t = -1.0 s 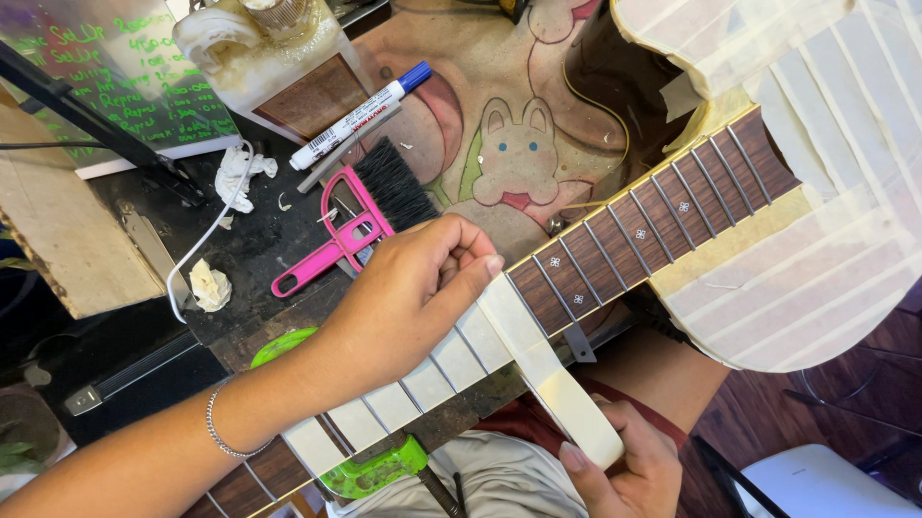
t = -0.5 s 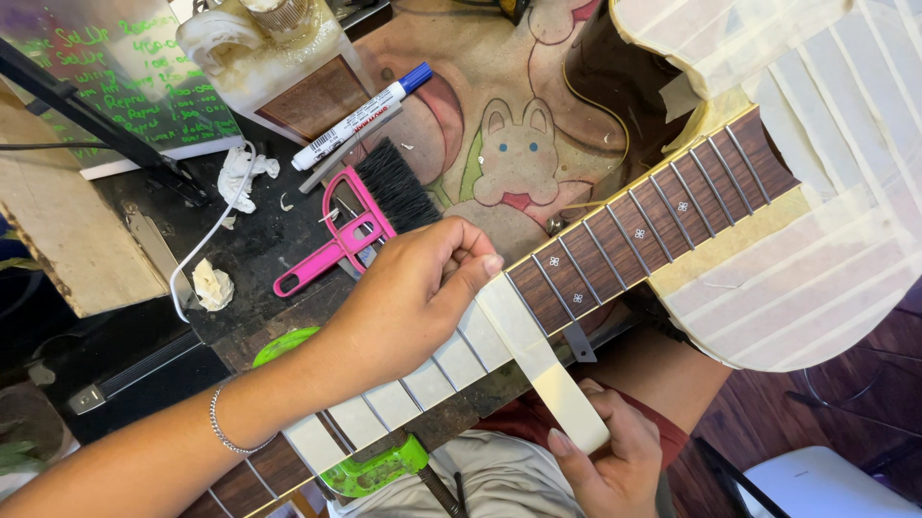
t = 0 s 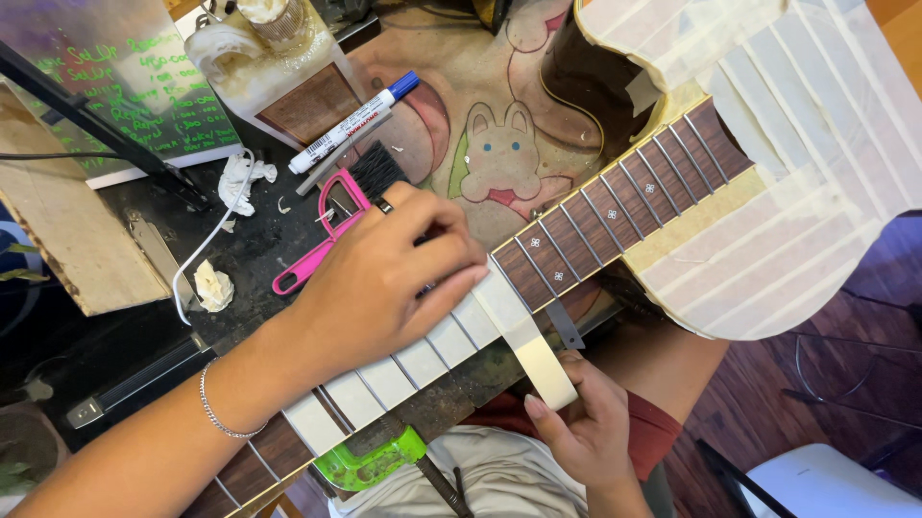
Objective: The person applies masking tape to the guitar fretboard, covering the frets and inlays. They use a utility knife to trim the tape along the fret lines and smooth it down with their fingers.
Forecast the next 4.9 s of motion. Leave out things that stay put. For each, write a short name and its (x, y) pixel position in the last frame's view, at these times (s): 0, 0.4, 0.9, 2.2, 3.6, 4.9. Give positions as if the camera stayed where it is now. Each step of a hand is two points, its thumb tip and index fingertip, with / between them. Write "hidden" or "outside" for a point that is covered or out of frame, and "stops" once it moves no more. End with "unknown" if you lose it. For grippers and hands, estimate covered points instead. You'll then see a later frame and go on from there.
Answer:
roll of masking tape: (553, 383) (556, 385) (536, 354) (550, 363) (549, 377) (549, 379)
flat metal blade: (563, 325) (563, 325) (563, 325) (574, 405) (537, 371) (539, 358)
left hand: (482, 270)/(479, 261) (510, 311)/(498, 301) (511, 353)/(515, 318) (551, 442)/(552, 384) (551, 464)/(563, 397) (555, 472)/(567, 402)
right hand: (531, 396)/(541, 387) (538, 406)/(554, 406) (524, 389)/(533, 372) (645, 415)/(620, 398) (581, 382)/(561, 379) (593, 381)/(569, 381)

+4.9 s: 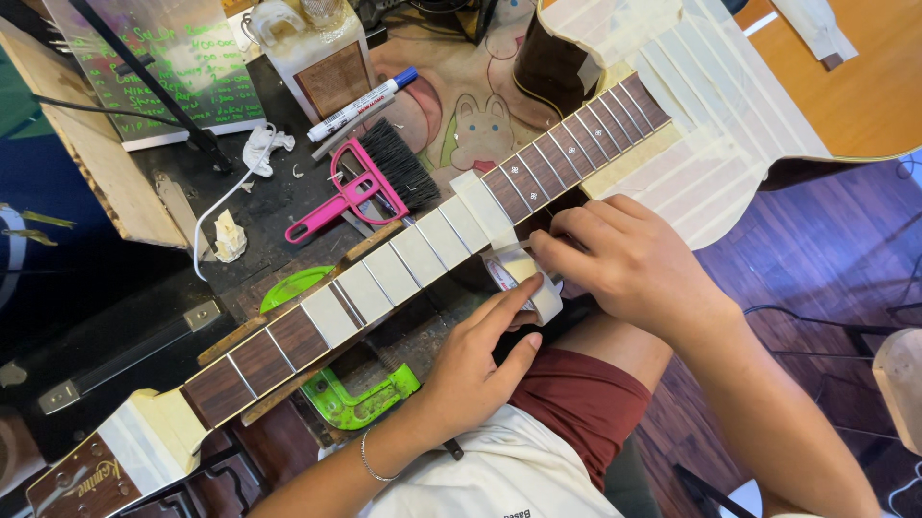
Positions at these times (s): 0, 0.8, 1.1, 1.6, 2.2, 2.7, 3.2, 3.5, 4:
roll of masking tape: (526, 288) (522, 301) (491, 298) (478, 297) (477, 305) stops
flat metal blade: (517, 246) (535, 240) (531, 258) (520, 265) stops
left hand: (533, 335)/(540, 280) (529, 335)/(541, 287) (507, 320)/(510, 317) (515, 333)/(520, 315) (468, 357)/(478, 343) (471, 190)/(473, 196) (480, 200)/(480, 174) (498, 225)/(478, 177) (490, 213)/(487, 167)
right hand: (558, 240)/(541, 243) (596, 231)/(569, 234) (553, 273)/(551, 258) (547, 270)/(542, 253) (556, 287)/(546, 273) (534, 293)/(525, 282) (562, 247)/(547, 238) (562, 237)/(550, 223) (553, 229)/(549, 206)

